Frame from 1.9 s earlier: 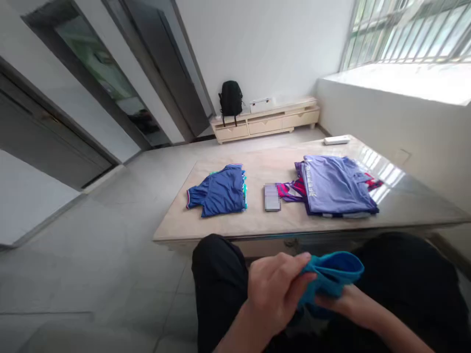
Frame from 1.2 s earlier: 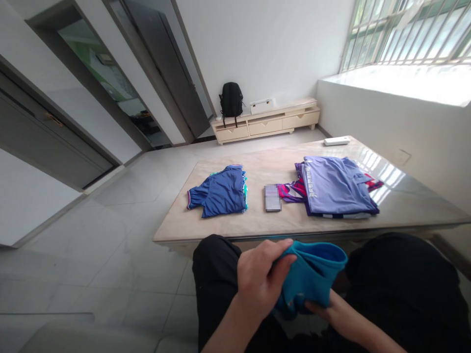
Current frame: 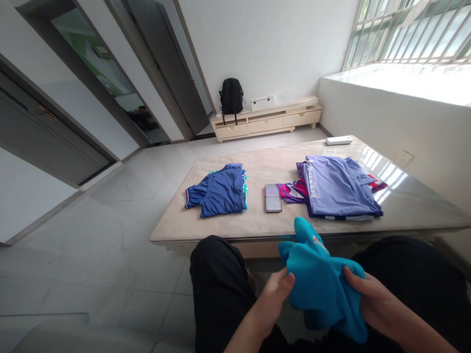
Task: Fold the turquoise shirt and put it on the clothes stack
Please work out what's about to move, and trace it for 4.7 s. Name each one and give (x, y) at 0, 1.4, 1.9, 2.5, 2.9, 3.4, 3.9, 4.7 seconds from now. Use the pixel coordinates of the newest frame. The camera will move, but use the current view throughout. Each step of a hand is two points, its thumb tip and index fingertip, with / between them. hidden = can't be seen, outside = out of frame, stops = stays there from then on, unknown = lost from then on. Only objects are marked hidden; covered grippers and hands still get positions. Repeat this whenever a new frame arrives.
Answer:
turquoise shirt: (324, 284) (331, 294) (334, 291) (311, 272) (302, 267) (301, 273) (300, 261) (315, 283)
left hand: (291, 270)/(311, 271) (279, 263)/(306, 260) (285, 273)/(290, 252) (277, 255)/(261, 242) (276, 252)/(273, 244) (263, 246)/(260, 239) (268, 259)/(268, 243) (267, 271)/(269, 270)
right hand: (340, 265)/(320, 269) (345, 253)/(321, 270) (351, 252)/(327, 262) (340, 253)/(331, 238) (326, 265)/(335, 238) (337, 251)/(328, 234) (338, 258)/(336, 244) (364, 272)/(362, 267)

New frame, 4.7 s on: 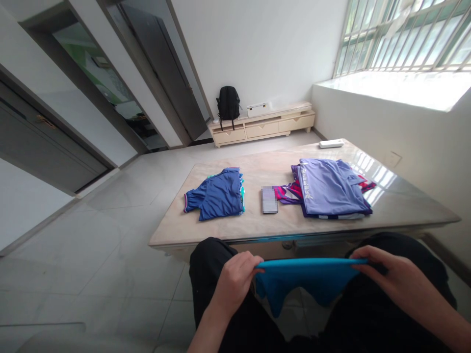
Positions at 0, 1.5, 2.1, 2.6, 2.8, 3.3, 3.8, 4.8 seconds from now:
turquoise shirt: (308, 277) (314, 266) (327, 198) (340, 95) (328, 159) (325, 180) (328, 185) (330, 187)
left hand: (262, 267)/(264, 266) (256, 260)/(259, 257) (281, 160)/(280, 161) (308, 107)/(306, 110) (309, 168)/(309, 169) (308, 204)/(308, 203) (299, 221)/(300, 214) (228, 211)/(224, 207)
right hand: (352, 265)/(351, 261) (376, 247)/(369, 245) (375, 136)/(378, 146) unknown

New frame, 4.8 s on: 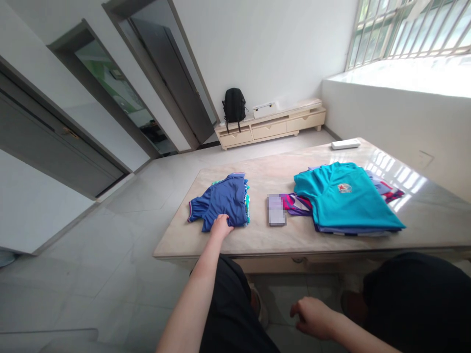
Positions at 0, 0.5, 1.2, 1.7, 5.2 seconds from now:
navy blue polo shirt with striped trim: (222, 202) (222, 201) (222, 201) (286, 317) (334, 314)
left hand: (232, 221)/(228, 216) (234, 223)/(230, 218) (236, 211)/(233, 213) (232, 225)/(234, 225) (336, 335)/(327, 314)
right hand: (301, 326)/(290, 317) (300, 322)/(289, 313) (299, 322)/(289, 313) (285, 304)/(272, 314) (345, 318)/(331, 292)

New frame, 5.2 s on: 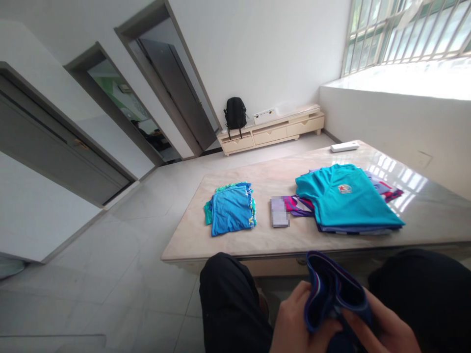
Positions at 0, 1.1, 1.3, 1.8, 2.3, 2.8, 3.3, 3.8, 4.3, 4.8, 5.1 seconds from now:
navy blue polo shirt with striped trim: (335, 299) (336, 317) (336, 314) (337, 323) (335, 317) (332, 304) (339, 313) (337, 317) (323, 312) (317, 292) (311, 287)
left hand: (338, 319)/(331, 304) (277, 289)/(282, 316) (275, 292)/(287, 313) (304, 328)/(299, 283) (303, 309)/(299, 306) (294, 287)/(289, 297) (320, 309)/(318, 327) (317, 299)/(305, 313) (336, 324)/(334, 344) (336, 340)/(346, 315) (343, 350)/(350, 323)
right hand: (348, 307)/(334, 285) (368, 299)/(368, 299) (368, 290)/(362, 289) (363, 322)/(351, 295) (356, 297)/(365, 304) (349, 277)/(354, 283) (340, 304)/(340, 319) (340, 303)/(339, 314) (331, 322)/(327, 332) (350, 310)/(327, 291) (349, 314)/(337, 310)

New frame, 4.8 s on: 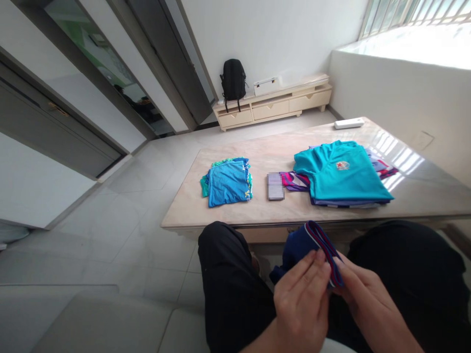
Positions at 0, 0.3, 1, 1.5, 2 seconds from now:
navy blue polo shirt with striped trim: (305, 250) (300, 246) (314, 273) (327, 255) (322, 259)
left hand: (318, 285)/(330, 266) (322, 292)/(333, 272) (313, 277)/(286, 227) (304, 258)/(312, 249) (310, 273)/(316, 253)
right hand: (333, 263)/(315, 249) (332, 266)/(321, 264) (334, 265)/(314, 254) (339, 232)/(330, 219) (335, 238)/(327, 234)

